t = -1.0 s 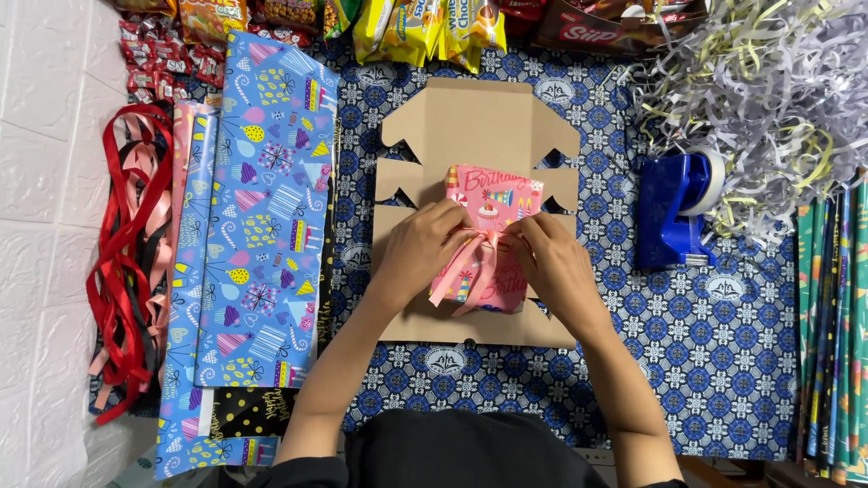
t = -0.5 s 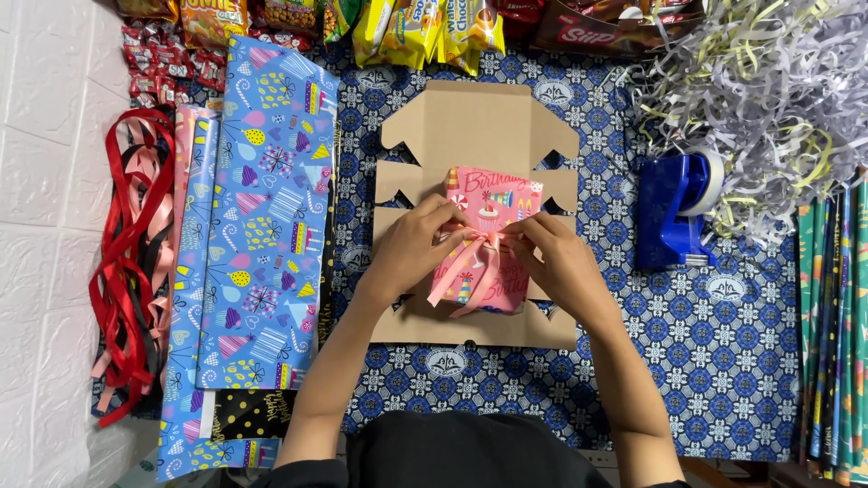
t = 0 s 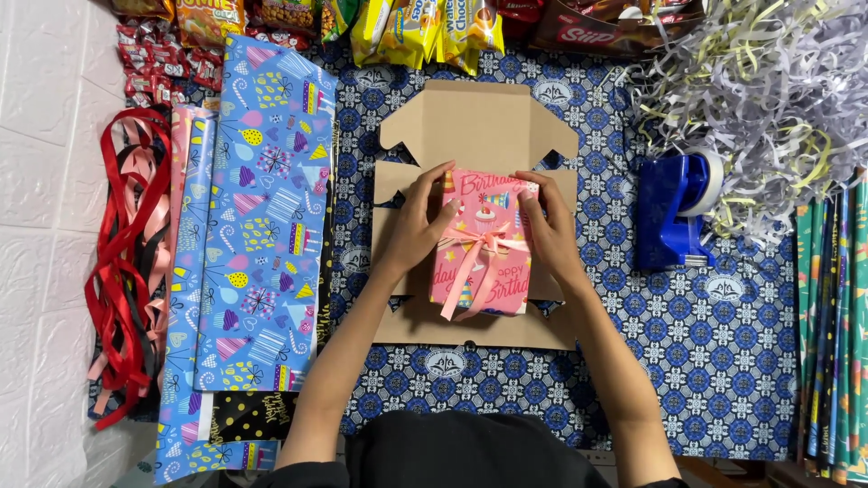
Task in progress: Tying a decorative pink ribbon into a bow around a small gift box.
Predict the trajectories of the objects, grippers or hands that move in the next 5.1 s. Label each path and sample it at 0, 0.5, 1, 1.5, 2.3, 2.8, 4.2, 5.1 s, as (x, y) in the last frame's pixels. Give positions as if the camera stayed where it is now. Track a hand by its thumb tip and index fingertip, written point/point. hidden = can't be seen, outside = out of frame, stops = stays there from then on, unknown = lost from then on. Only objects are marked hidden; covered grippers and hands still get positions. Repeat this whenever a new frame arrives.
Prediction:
pink gift box with ribbon bow: (484, 243) (479, 254) (480, 254) (479, 252) (480, 252) (480, 252) (829, 290) (798, 253)
left hand: (458, 201)/(454, 163) (452, 199)/(459, 185) (453, 197)/(465, 183) (430, 185)/(438, 163) (436, 244)/(427, 204) (437, 246)/(431, 222) (782, 334)/(781, 274) (755, 294)/(755, 243)
right hand: (526, 194)/(515, 173) (510, 198)/(497, 184) (512, 196)/(498, 183) (527, 199)/(522, 168) (526, 244)/(533, 213) (522, 252)/(525, 232) outside (865, 258)/(867, 238)

